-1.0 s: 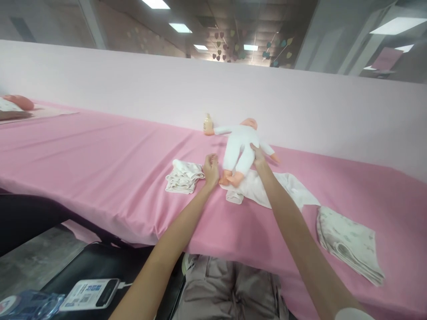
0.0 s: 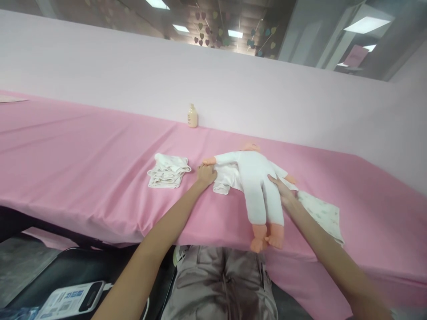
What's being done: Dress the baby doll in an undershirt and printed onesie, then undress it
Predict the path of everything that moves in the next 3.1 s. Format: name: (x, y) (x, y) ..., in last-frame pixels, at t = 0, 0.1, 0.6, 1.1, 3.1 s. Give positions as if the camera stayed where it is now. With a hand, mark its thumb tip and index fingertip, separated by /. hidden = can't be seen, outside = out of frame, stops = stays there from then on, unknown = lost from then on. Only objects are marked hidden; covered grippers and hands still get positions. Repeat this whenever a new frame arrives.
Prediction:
left hand: (214, 171)/(213, 167) (213, 171)/(213, 167) (216, 168)/(214, 164) (220, 163)/(214, 155) (214, 154)/(215, 157)
right hand: (267, 177)/(268, 170) (266, 177)/(267, 171) (254, 172)/(258, 158) (228, 154)/(229, 145) (229, 161)/(226, 156)

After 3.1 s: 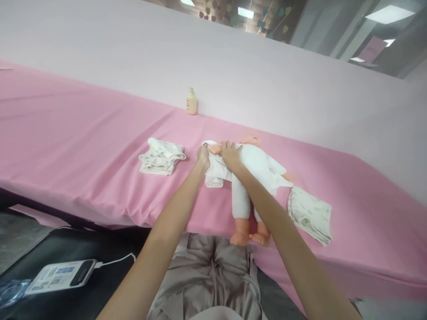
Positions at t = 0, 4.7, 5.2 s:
white long-sleeved baby undershirt: (219, 169) (272, 167) (235, 162)
left hand: (210, 144)/(211, 147) (263, 153)/(270, 143) unknown
right hand: (226, 152)/(222, 147) (301, 137)/(299, 131) (263, 155)/(258, 150)

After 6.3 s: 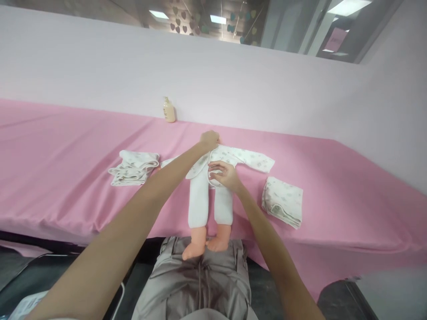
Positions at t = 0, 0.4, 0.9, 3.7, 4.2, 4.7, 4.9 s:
baby doll with white cloth body: (206, 171) (198, 144) stops
white long-sleeved baby undershirt: (223, 157) (218, 165) (216, 160) (188, 155) stops
white printed baby pants: (283, 201) (283, 201) (283, 201) (283, 201) (283, 201) (277, 205) (242, 194)
left hand: (215, 145)/(218, 143) (208, 153)/(211, 150) (209, 165)/(197, 150) unknown
right hand: (210, 175)/(208, 167) (229, 164)/(228, 160) (224, 163)/(229, 163) (220, 163)/(225, 155) (226, 169)/(230, 163) (288, 204)/(290, 212) (242, 191)/(242, 196)

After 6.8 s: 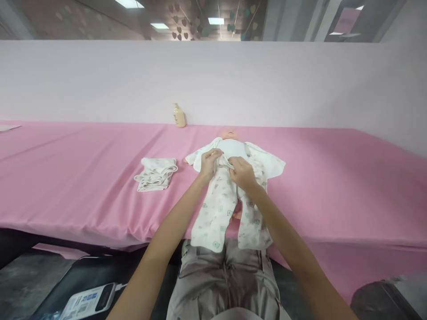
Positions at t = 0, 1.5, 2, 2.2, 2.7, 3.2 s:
white printed baby pants: (230, 195) (236, 189) (238, 191) (243, 189) (246, 191) (244, 184)
right hand: (235, 166)/(228, 166) (238, 156)/(239, 154) (234, 167)/(234, 159) (237, 158)/(237, 155) (237, 161)/(237, 156) (237, 164)/(236, 156)

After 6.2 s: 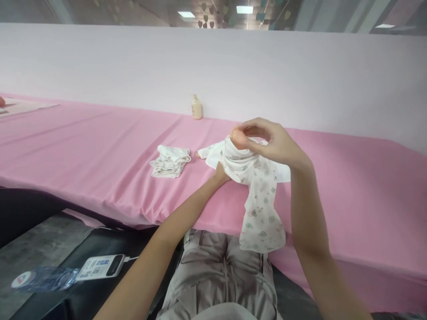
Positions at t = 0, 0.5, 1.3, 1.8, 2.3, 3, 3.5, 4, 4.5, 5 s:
baby doll with white cloth body: (239, 140) (242, 143) (246, 148) stops
white printed baby pants: hidden hidden (245, 192) (245, 196) (249, 196) (245, 193) (245, 192) (242, 183) stops
right hand: (245, 144)/(238, 130) (235, 163)/(229, 160) (241, 161)/(233, 154) (247, 172)/(241, 170) (254, 155)/(256, 155) (251, 162)/(249, 160) (250, 160)/(247, 159) (250, 159)/(247, 159) (247, 163)/(244, 158) (247, 165)/(242, 161)

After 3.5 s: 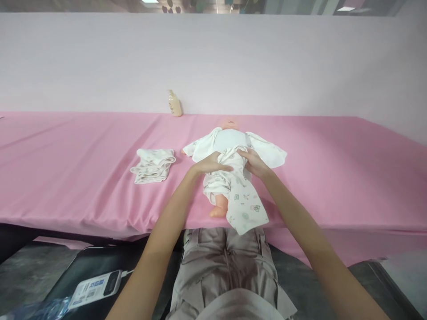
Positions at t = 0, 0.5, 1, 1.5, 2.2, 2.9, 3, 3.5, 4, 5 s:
white printed baby pants: (236, 184) (231, 175) (231, 175) (231, 173) (232, 176) (230, 175) (230, 175) (225, 173) stops
left hand: (233, 169)/(233, 158) (232, 166)/(231, 158) (229, 155)/(232, 153) (224, 151)/(229, 149) (227, 166)/(230, 154) (228, 172)/(232, 158) (227, 170)/(232, 159) (223, 158)/(228, 156) (227, 161)/(230, 157) (226, 162)/(228, 164)
right hand: (236, 151)/(233, 151) (235, 150)/(233, 151) (233, 155)/(230, 151) (233, 157)/(228, 154) (233, 154)/(227, 154) (233, 155)/(229, 152) (232, 155)/(229, 152) (230, 162)/(228, 152) (231, 154)/(229, 152) (233, 162)/(227, 154)

